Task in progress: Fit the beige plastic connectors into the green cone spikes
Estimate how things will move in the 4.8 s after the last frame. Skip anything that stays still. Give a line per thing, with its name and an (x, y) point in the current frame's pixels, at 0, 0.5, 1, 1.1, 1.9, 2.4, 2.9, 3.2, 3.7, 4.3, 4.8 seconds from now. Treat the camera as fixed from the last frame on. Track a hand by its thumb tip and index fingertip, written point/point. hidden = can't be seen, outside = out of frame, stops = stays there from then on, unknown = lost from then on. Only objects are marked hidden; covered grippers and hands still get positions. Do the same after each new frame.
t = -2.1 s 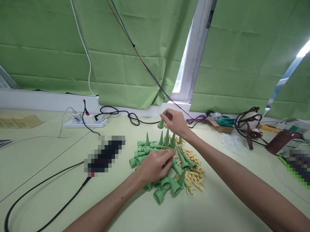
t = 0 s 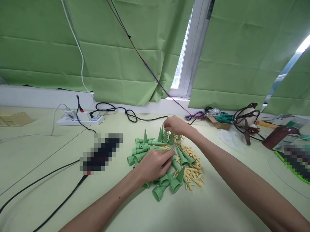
beige plastic connector: hidden hidden hidden hidden hidden hidden hidden hidden (179, 139) (172, 143) (172, 143)
left hand: (170, 158)/(172, 162) (169, 152)/(173, 151) (169, 146)/(166, 138) (169, 146)/(167, 141) (168, 143)/(158, 150) (170, 145)/(158, 152) (170, 146)/(160, 153) (170, 145)/(161, 152) (168, 141)/(156, 150) (168, 144)/(163, 150) (168, 146)/(160, 151)
right hand: (166, 129)/(165, 130) (166, 127)/(168, 128) (165, 130)/(171, 136) (165, 131)/(171, 136) (182, 143)/(181, 146) (180, 145)/(179, 146) (180, 147)/(179, 145) (180, 147)/(180, 145) (180, 141)/(180, 141) (174, 146)/(173, 142) (175, 145)/(173, 141)

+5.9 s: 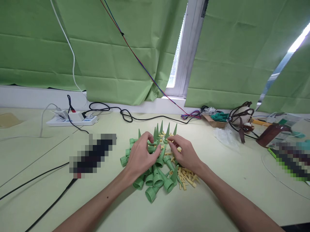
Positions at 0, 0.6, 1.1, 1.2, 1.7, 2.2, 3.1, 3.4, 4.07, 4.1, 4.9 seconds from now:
green cone spike: (153, 149) (158, 150) (158, 150) (158, 150) (154, 149) (155, 148) (158, 142) (158, 142) (163, 150) (164, 151) (166, 147)
beige plastic connector: (168, 141) (165, 146) (164, 146) (164, 146) (165, 145) (164, 145) (164, 146) (164, 145) (167, 146) (167, 146) (170, 143)
left hand: (159, 145)/(153, 144) (163, 149)/(165, 150) (161, 149)/(164, 149) (161, 149)/(164, 149) (162, 146)/(159, 143) (160, 147)/(157, 150) (163, 144)/(157, 148) (164, 145)/(159, 149) (164, 155)/(168, 151) (164, 155)/(169, 152) (163, 144)/(161, 151)
right hand: (171, 142)/(167, 142) (171, 144)/(165, 146) (167, 147)/(167, 149) (167, 147)/(168, 150) (170, 144)/(169, 149) (168, 146)/(168, 150) (167, 148)/(168, 154) (167, 148)/(168, 154) (168, 144)/(170, 151) (168, 144)/(170, 151) (172, 141)/(171, 146)

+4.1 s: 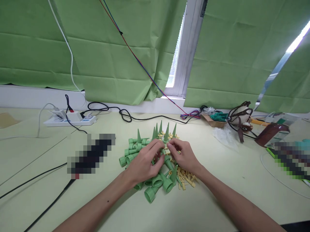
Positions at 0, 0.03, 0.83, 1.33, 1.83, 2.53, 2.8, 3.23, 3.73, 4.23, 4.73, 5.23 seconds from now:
green cone spike: (162, 150) (163, 151) (165, 146) (164, 145) (164, 142) (163, 147) (162, 144) (161, 144) (162, 139) (163, 143) (163, 145) (162, 145)
left hand: (163, 155)/(167, 151) (163, 155)/(168, 152) (163, 144)/(160, 151) (164, 146)/(161, 147) (163, 148)/(163, 145) (155, 149)/(160, 143) (157, 143)/(161, 145) (160, 141)/(160, 149) (164, 144)/(163, 142) (164, 150)/(164, 145) (162, 149)/(165, 144) (161, 147)/(164, 142)

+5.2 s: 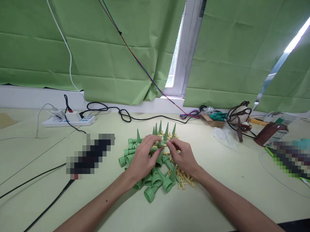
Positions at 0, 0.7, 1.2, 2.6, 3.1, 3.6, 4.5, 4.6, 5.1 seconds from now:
left hand: (161, 147)/(163, 142) (161, 142)/(157, 156) (162, 143)/(159, 154) (155, 151)/(161, 146) (158, 141)/(151, 154) (164, 145)/(160, 152) (162, 151)/(167, 147) (162, 151)/(167, 147) (159, 147)/(159, 145)

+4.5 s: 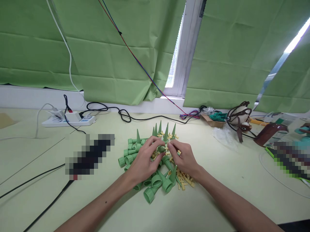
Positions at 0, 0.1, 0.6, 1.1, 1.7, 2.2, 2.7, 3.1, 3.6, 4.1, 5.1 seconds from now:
green cone spike: (161, 149) (162, 149) (162, 145) (165, 145) (164, 148) (163, 143) (164, 151) (165, 146) (163, 143) (162, 141) (164, 147)
left hand: (162, 151)/(167, 148) (162, 151)/(167, 147) (159, 148)/(158, 145) (161, 143)/(159, 156) (165, 145)/(159, 152) (166, 149)/(162, 147) (160, 151)/(168, 147) (162, 146)/(160, 149) (165, 144)/(162, 154) (166, 148)/(161, 147) (163, 150)/(166, 147)
right hand: (169, 144)/(171, 153) (169, 145)/(170, 153) (170, 144)/(169, 151) (173, 142)/(170, 147) (172, 143)/(168, 147) (172, 144)/(168, 146) (172, 145)/(173, 154) (173, 143)/(171, 149) (171, 145)/(168, 148) (170, 145)/(168, 149) (170, 143)/(171, 152)

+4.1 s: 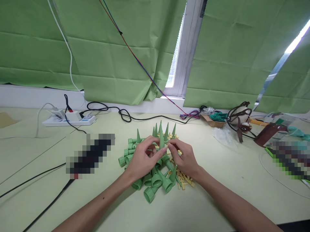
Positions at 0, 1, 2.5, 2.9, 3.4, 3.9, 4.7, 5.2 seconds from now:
green cone spike: (162, 140) (164, 146) (164, 150) (164, 145) (167, 146) (165, 149) (163, 140) (164, 149)
beige plastic connector: (167, 145) (170, 144) (168, 144) (169, 144) (173, 144) (171, 143) (168, 144) (169, 144)
left hand: (166, 148)/(161, 147) (163, 150)/(166, 146) (164, 144)/(157, 155) (165, 147)/(162, 150) (165, 152)/(167, 145) (159, 150)/(164, 143) (166, 147)/(164, 150) (163, 153)/(168, 148)
right hand: (170, 145)/(168, 149) (169, 143)/(171, 152) (172, 142)/(172, 150) (172, 142)/(175, 153) (174, 143)/(177, 154) (172, 143)/(177, 155) (171, 143)/(172, 151) (171, 143)/(176, 153)

